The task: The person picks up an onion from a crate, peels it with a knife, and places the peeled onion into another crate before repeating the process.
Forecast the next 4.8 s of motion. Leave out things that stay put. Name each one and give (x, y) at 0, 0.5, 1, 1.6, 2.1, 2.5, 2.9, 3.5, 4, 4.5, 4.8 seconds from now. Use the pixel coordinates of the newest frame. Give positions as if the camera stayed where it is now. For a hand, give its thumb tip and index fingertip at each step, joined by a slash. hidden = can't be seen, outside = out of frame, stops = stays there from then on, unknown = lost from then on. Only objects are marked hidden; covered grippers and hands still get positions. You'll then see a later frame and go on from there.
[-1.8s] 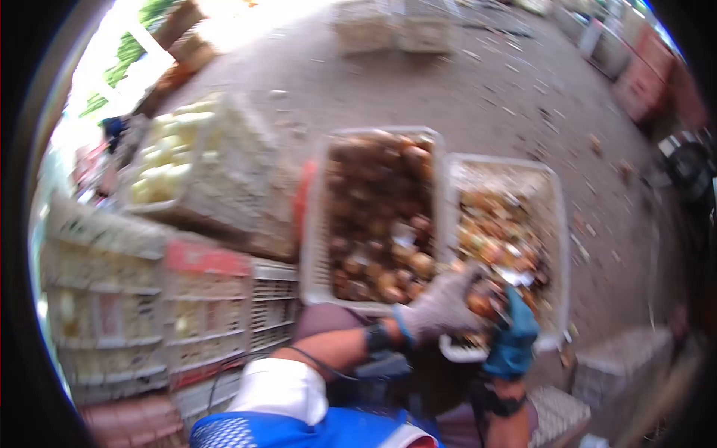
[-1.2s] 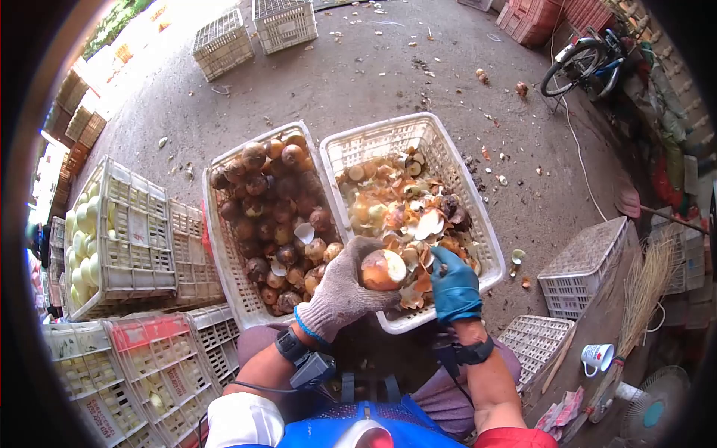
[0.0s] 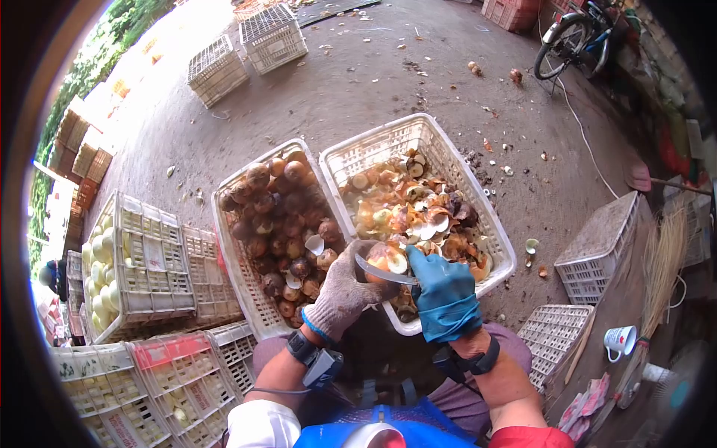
onion: (385, 263) (392, 278) (375, 261) (364, 252) (349, 242) (358, 247) stops
curved knife: (392, 277) (420, 259) (419, 245) (402, 264) (422, 279) (395, 264) (400, 254) (395, 264) (400, 253) (401, 252) (417, 238)
left hand: (398, 289)/(383, 250) (404, 303)/(389, 260) (390, 285)/(373, 243) (384, 277)/(362, 232) (361, 259)/(341, 225) (386, 269)/(353, 225) (390, 260)/(348, 225) (384, 265)/(352, 225) (389, 261)/(350, 223) (386, 256)/(349, 220) (381, 268)/(354, 225)
right hand: (417, 278)/(414, 248) (436, 266)/(435, 242) (398, 272)/(392, 264) (408, 278)/(403, 259) (424, 283)/(421, 263) (422, 274)/(412, 248) (402, 270)/(398, 250) (411, 271)/(404, 243) (406, 270)/(401, 248) (400, 267)/(399, 255) (393, 260)/(395, 243)

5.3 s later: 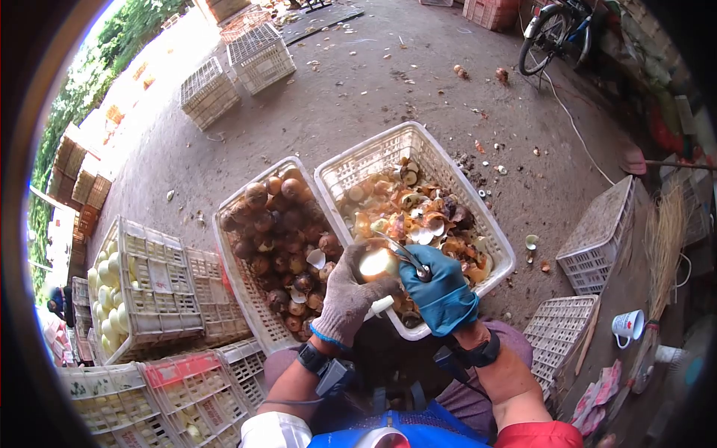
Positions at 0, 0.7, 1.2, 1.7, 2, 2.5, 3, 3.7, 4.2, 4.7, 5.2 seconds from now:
onion: (379, 264) (367, 253) (365, 253) (371, 257) (366, 258) (391, 273) (390, 280) (382, 266) (363, 252) stops
curved knife: (408, 258) (408, 268) (407, 264) (439, 228) (443, 229) (419, 269) (418, 257) (446, 237) (408, 275) (401, 270) (401, 270)
left hand: (397, 281)/(378, 247) (362, 258)/(363, 233) (364, 261)/(358, 231) (368, 268)/(366, 241) (368, 264)/(364, 239) (404, 288)/(390, 259) (403, 296)/(394, 264) (382, 269)/(383, 249) (361, 256)/(357, 235) (367, 256)/(353, 238) (370, 258)/(361, 235)
right hand: (403, 268)/(402, 252) (422, 272)/(409, 240) (403, 269)/(404, 251) (407, 249)/(403, 237) (427, 240)/(432, 226) (409, 278)/(408, 254) (415, 277)/(411, 260) (428, 255)/(432, 242) (406, 279)/(400, 251) (396, 279)/(393, 257) (410, 278)/(405, 251)

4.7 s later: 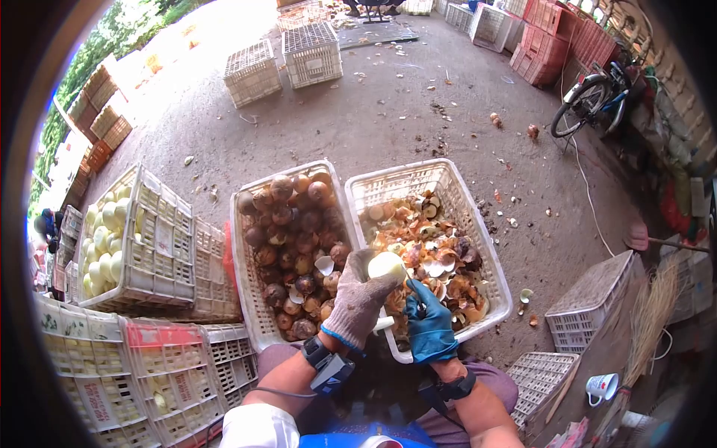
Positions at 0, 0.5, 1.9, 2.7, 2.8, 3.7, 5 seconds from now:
onion: (387, 269) (391, 270) (390, 263) (393, 270) (396, 273) (407, 293) (348, 244)
curved knife: (416, 295) (417, 295) (418, 291) (423, 299) (424, 300) (460, 273) hidden
left hand: (393, 275)/(381, 255) (396, 277)/(389, 254) (383, 274)/(385, 247) (392, 282)/(390, 252) (398, 288)/(390, 253) (411, 314)/(405, 264) (331, 249)/(350, 238)
right hand: (409, 302)/(411, 281) (423, 303)/(424, 278) (413, 301)/(413, 284) (422, 308)/(424, 279) (421, 307)/(423, 281) (423, 298)/(425, 275) (434, 291)/(432, 293)

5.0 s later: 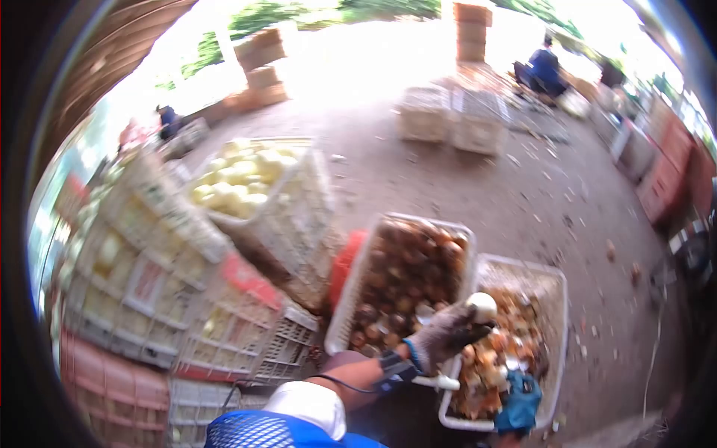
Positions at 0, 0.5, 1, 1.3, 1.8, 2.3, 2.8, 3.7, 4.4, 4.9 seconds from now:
onion: (481, 308) (289, 199) hidden hidden hidden hidden hidden hidden hidden hidden
curved knife: hidden hidden (508, 361) (505, 371) (509, 379) (512, 370) (505, 378) stops
onion: hidden hidden hidden hidden hidden (439, 303) (495, 348) (498, 347) (489, 354) (491, 358)
left hand: (468, 305)/(482, 304) (294, 202)/(292, 192) (348, 265)/(351, 264) (385, 333)/(386, 320) (402, 329)/(398, 311) (436, 290)/(445, 291) (499, 364)/(502, 336) (505, 364)/(507, 342) (493, 357)/(496, 349) (496, 369)/(498, 350)
right hand: (512, 375)/(509, 376) (495, 364)/(492, 366) (494, 388)/(487, 372) (486, 384)/(495, 373) (492, 385)/(500, 374) (491, 379)/(496, 368) (503, 379)/(507, 368) (496, 384)/(496, 374) (496, 386)/(499, 374) (506, 390)/(510, 373)

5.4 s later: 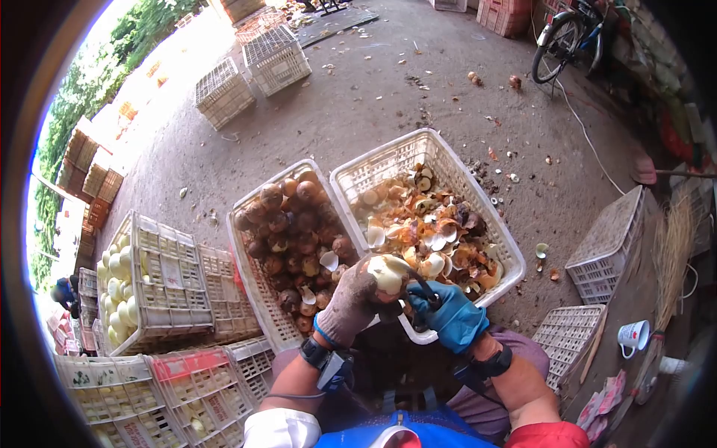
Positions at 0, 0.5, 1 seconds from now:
curved knife: (420, 282) (437, 272) (419, 291)
onion: (387, 278) (406, 301) (396, 281)
left hand: (384, 276)/(392, 262) (411, 304)/(410, 283) (399, 288)/(398, 262)
right hand: (409, 301)/(404, 292) (420, 292)/(416, 277) (413, 294)/(414, 272)

